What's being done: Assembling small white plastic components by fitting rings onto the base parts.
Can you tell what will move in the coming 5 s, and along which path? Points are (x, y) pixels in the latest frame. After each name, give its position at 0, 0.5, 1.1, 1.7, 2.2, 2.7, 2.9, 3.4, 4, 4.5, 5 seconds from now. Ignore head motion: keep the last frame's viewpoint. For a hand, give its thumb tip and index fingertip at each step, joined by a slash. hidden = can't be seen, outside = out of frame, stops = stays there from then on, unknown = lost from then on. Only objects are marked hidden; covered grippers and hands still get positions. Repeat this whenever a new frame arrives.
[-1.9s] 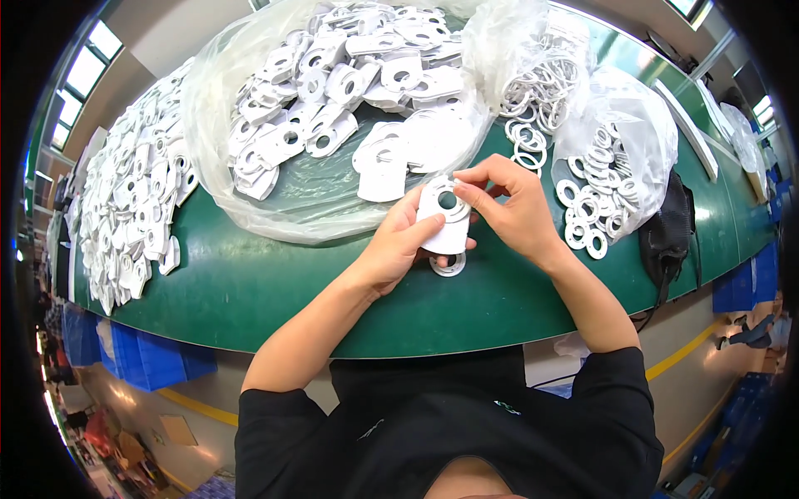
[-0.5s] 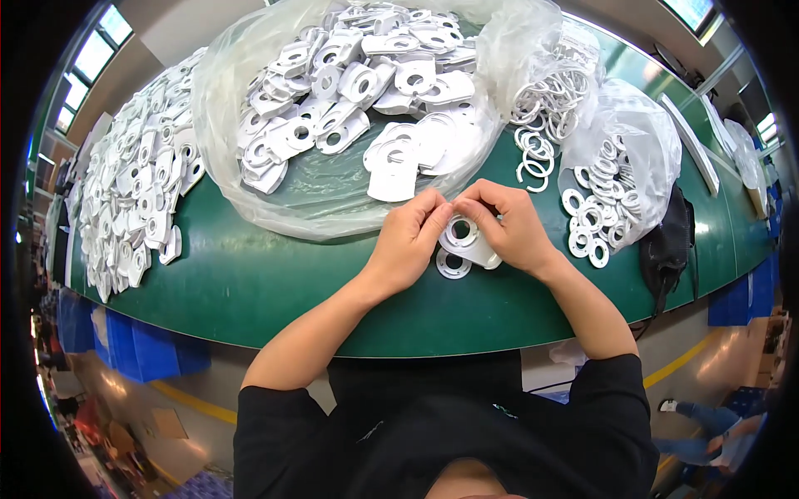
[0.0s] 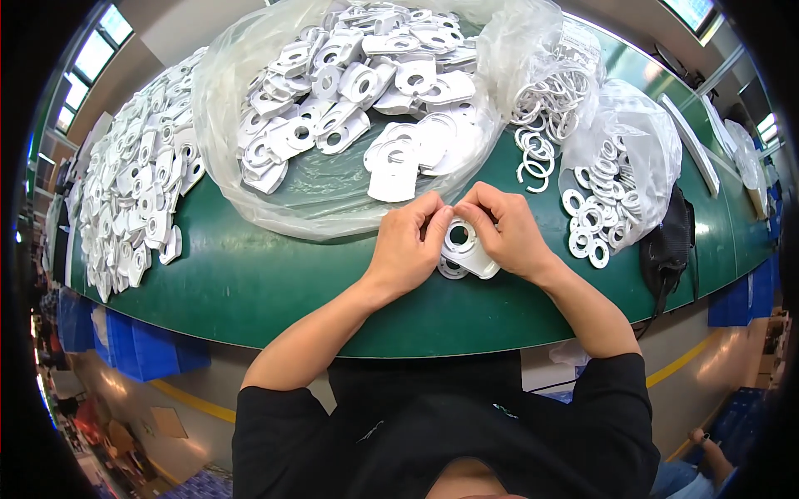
white plastic base plate: (468, 247) (456, 210) (451, 212) hidden hidden hidden hidden hidden hidden hidden hidden
white split ring: (458, 235) (457, 194) (454, 195) hidden hidden hidden hidden hidden hidden hidden hidden
large clear bag of base plates: (352, 117) (352, 117) (352, 117) (352, 117) (355, 99) (359, 111) (360, 100) (326, 58) (326, 51) (360, 100) (365, 97)
left hand: (448, 209)/(440, 223) (457, 221)/(450, 199) (449, 219)/(452, 193) (185, 53)/(158, 68) (305, 30)/(298, 23) (285, 26)/(277, 30) outside unknown
right hand: (461, 209)/(465, 213) (473, 178)/(470, 186) (472, 191)/(473, 196) (481, 170)/(478, 162) (446, 13)/(449, 17) (436, 13)/(439, 10) (439, 9)/(452, 6) outside outside outside (495, 219)/(487, 167)

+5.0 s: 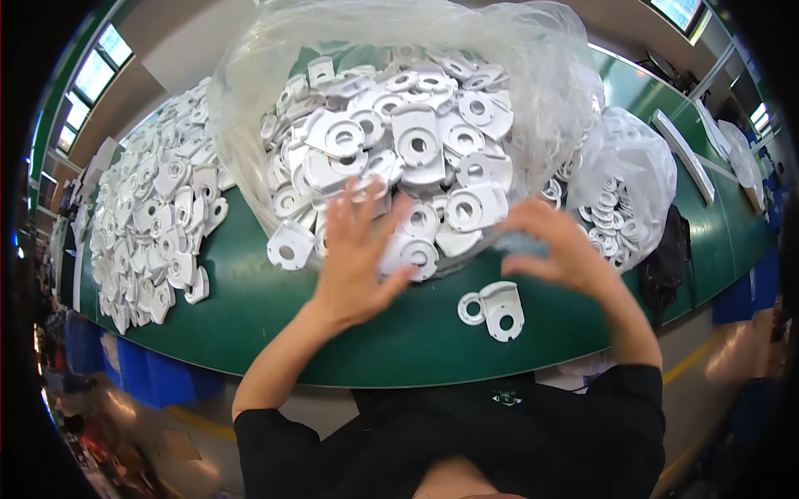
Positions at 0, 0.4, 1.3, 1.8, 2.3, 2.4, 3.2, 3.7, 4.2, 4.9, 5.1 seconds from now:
white plastic base plate: (502, 311) (511, 300) (480, 256) (493, 279) (478, 271) (478, 266) (469, 232) (467, 255) (464, 250) (475, 253) (475, 257)
flat white ring: hidden hidden hidden (517, 256) (478, 253) (478, 249) (469, 220) (466, 238) (463, 232) (475, 236) (475, 239)
white split ring: hidden hidden hidden hidden hidden hidden hidden hidden (527, 202) (477, 235) (477, 239)
clear bag of split rings: (562, 119) (562, 119) (562, 119) (562, 119) (571, 114) (570, 110) (569, 155) stops
left hand: (408, 258)/(399, 197) (432, 233)/(429, 195) (461, 245)/(478, 227) (479, 266)/(496, 243) (475, 248)/(489, 243) (469, 242)/(486, 240) (453, 212)/(477, 205) (446, 224)/(481, 230) (456, 237)/(471, 222) (472, 263)/(477, 221) (473, 257)/(480, 227)
right hand: (513, 264)/(505, 219) (517, 328)/(514, 269) (571, 217)/(580, 210) (524, 278)/(518, 239) (560, 141)/(572, 126) (560, 138)/(570, 126) (570, 195)/(577, 187) (605, 139)/(608, 137) (545, 192)/(531, 178) (490, 225)/(491, 224) (489, 231)/(491, 227)

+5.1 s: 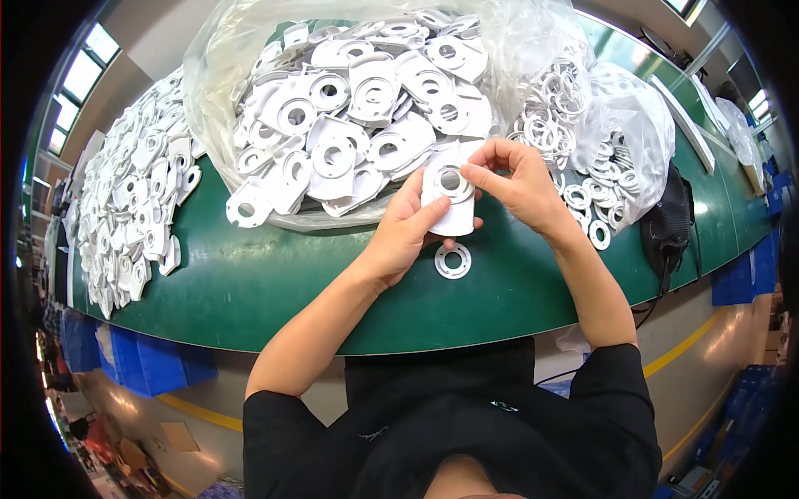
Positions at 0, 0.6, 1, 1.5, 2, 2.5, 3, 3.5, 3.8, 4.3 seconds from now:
white plastic base plate: (448, 197) (451, 222) (445, 195) (461, 200) (452, 201) (457, 185) (473, 194) (462, 192) (464, 204) (466, 198)
flat white ring: (449, 181) (457, 206) (443, 177) (450, 197) (441, 192) (461, 171) (471, 179) (462, 176) stops
white split ring: (453, 182) (459, 207) (443, 177) (450, 197) (441, 192) (461, 171) (471, 179) (462, 176) stops
left hand: (447, 198)/(456, 169) (441, 193)/(439, 208) (424, 178)/(436, 183) (431, 180)/(437, 203) (433, 180)/(430, 191) (451, 217)/(426, 178) (468, 218)/(455, 186) (460, 213)/(457, 172) (460, 222)/(454, 180) (462, 220)/(457, 179)
right hand: (465, 171)/(469, 169) (461, 184)/(462, 187) (461, 160)/(451, 165) (459, 174)/(449, 173) (453, 177)/(446, 177) (450, 182)/(458, 176) (476, 160)/(478, 161) (470, 180)/(466, 158) (453, 185)/(467, 170) (460, 178)/(471, 166)

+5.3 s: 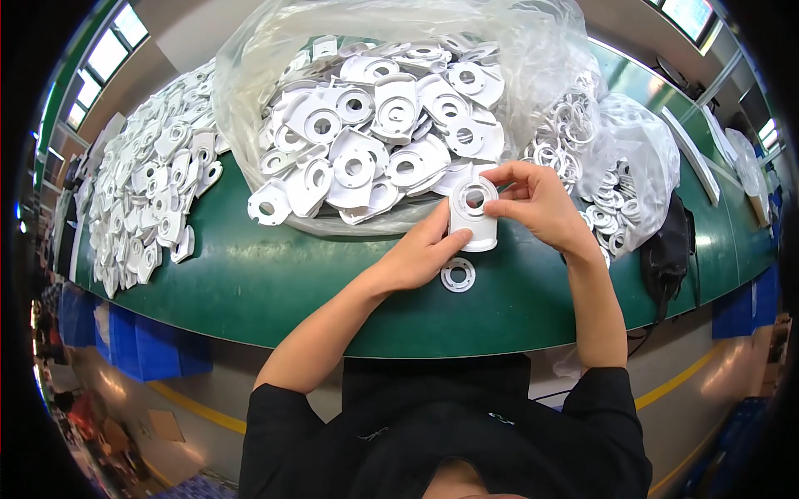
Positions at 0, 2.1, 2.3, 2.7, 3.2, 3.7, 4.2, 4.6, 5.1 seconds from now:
white plastic base plate: (473, 213) (466, 208) (470, 215) (467, 210) (447, 228) hidden hidden hidden hidden
flat white ring: (474, 197) (468, 193) (470, 200) (467, 195) (452, 215) hidden hidden hidden hidden
white split ring: (474, 197) (468, 193) (470, 200) (467, 195) (452, 215) hidden hidden hidden hidden
flat white ring: hidden hidden hidden hidden hidden hidden hidden (599, 198) (471, 201)
left hand: (469, 234)/(472, 200) (462, 229)/(467, 203) (466, 232)/(467, 203) (464, 228)/(468, 197) (432, 232)/(438, 230) (147, 83)/(150, 100) (405, 174)/(399, 156) (408, 173)/(400, 138) (412, 162)/(402, 159)
right hand: (486, 208)/(483, 182) (482, 180)/(471, 173) (474, 183)/(472, 181) (476, 203)/(473, 181) (481, 199)/(489, 203) (497, 172)/(496, 169) (595, 200)/(599, 191) (592, 210)/(595, 182) (467, 215)/(485, 172)

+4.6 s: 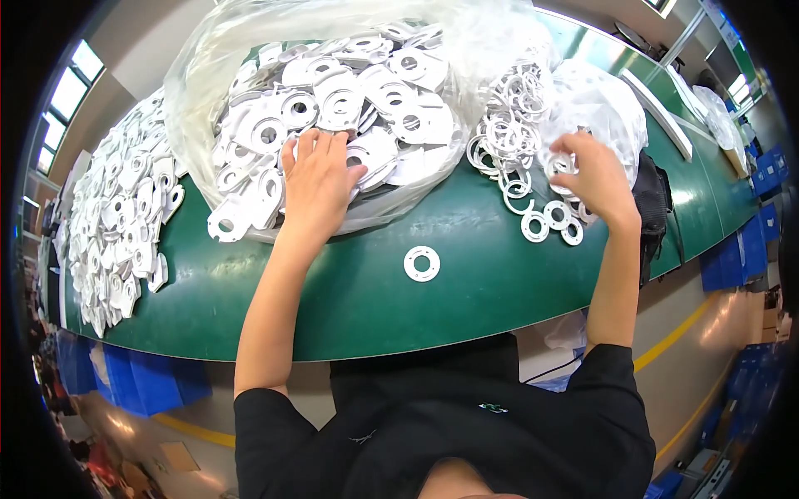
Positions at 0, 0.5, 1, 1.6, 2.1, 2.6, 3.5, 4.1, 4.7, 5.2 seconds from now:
white plastic base plate: (368, 155) (371, 147) (404, 202) (395, 217) (413, 212) (425, 220) (422, 227) (430, 201) (427, 229) (429, 203)
flat white ring: (561, 166) (420, 188) (389, 201) (392, 200) (413, 197) (428, 203) (430, 212) (421, 191) (416, 220) (434, 187)
white split ring: hidden hidden hidden hidden (515, 110) (429, 205) (431, 211) (421, 191) (416, 220) (434, 187)
left hand: (359, 169)/(346, 135) (357, 158)/(347, 156) (398, 197)/(405, 192) (383, 192)/(401, 194) (414, 217)/(423, 190) (427, 234)/(436, 192) (421, 218)/(425, 205) (411, 198)/(419, 196) (405, 198)/(402, 212) (426, 228)/(407, 180)
right hand: (554, 179)/(555, 151) (419, 203)/(429, 157) (466, 146)/(465, 117) (499, 134)/(498, 124) (519, 107)/(521, 97) (431, 190)/(422, 177) (433, 191)/(426, 191) (437, 171)/(426, 177) (420, 200)/(421, 203) (427, 183)/(434, 183)

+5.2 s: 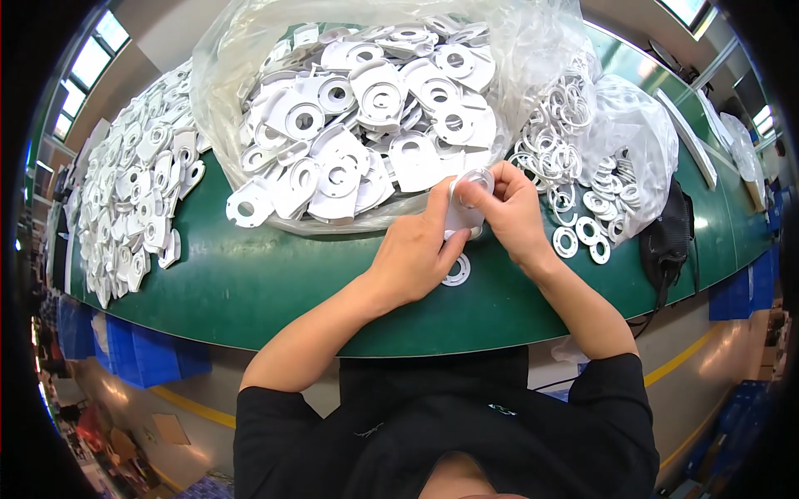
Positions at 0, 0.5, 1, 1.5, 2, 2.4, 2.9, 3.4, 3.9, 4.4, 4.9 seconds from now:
white plastic base plate: (466, 206) (449, 205) hidden hidden hidden hidden hidden hidden hidden hidden hidden
white plastic base plate: hidden hidden hidden (306, 173) (406, 177) (428, 220) (436, 229) (446, 212) stops
flat white ring: hidden hidden hidden hidden (617, 161) (465, 180) (433, 210) (438, 197) (446, 192) stops
white split ring: hidden hidden hidden hidden hidden hidden hidden hidden (593, 140) (453, 192) (450, 195)
left hand: (460, 231)/(445, 179) (438, 225)/(439, 184) (185, 98)/(168, 99) (320, 186)/(300, 143) (366, 143)/(420, 135) (408, 179)/(449, 181) (417, 188)/(440, 192) (427, 188)/(447, 183) (446, 213)/(453, 190) (450, 220)/(452, 182) (447, 213)/(452, 187)
right hand: (466, 185)/(472, 186) (473, 178)/(465, 192) (518, 143)/(517, 126) (595, 182)/(603, 161) (619, 155)/(626, 155) (493, 187)/(497, 181) (453, 233)/(451, 219) (568, 142)/(570, 134) (603, 135)/(590, 121) (473, 180)/(465, 179) (463, 189)/(466, 187)

